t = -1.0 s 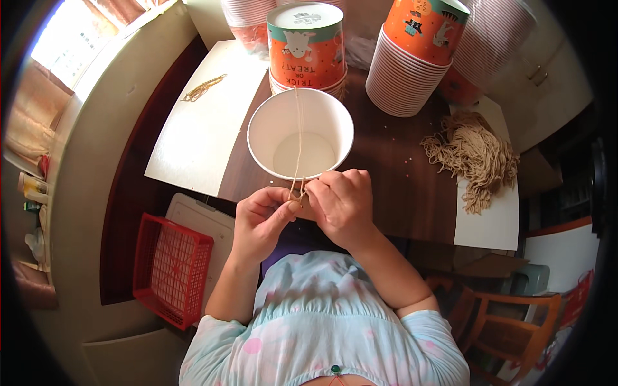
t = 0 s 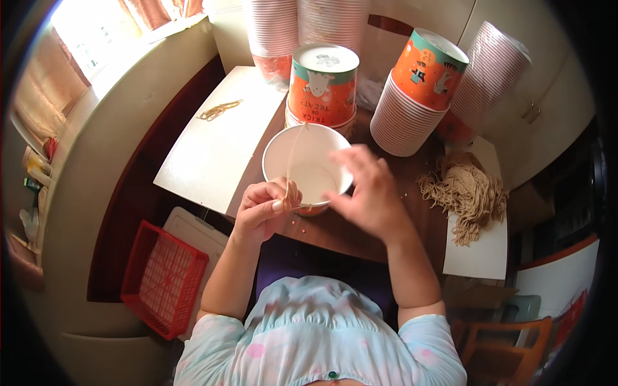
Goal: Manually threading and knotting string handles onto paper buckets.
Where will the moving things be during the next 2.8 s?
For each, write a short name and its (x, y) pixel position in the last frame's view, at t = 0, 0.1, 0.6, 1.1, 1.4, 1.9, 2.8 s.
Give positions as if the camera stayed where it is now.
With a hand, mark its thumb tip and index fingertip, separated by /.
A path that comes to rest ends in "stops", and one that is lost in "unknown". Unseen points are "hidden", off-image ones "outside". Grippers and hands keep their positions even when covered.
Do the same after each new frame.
orange Halloween paper bucket: (307, 169) (312, 171) (279, 83) (335, 78) (329, 82) stops
orange Halloween paper bucket: (430, 69) (430, 69) (430, 69) (430, 69) (428, 67) (434, 48) (351, 204)
beige string handle: (290, 176) (293, 181) (316, 163) hidden hidden hidden hidden
left hand: (279, 203)/(283, 209) (279, 210)/(281, 217) (243, 113)/(226, 75) (336, 108)/(295, 74) (332, 136)/(303, 98) (430, 108)/(394, 68) (321, 169)/(329, 162)
right hand: (329, 192)/(334, 156) (339, 156)/(350, 124) (361, 123)/(343, 82) (350, 96)/(353, 79) (432, 66)/(451, 49) (444, 34)/(458, 26) (427, 202)/(426, 200)

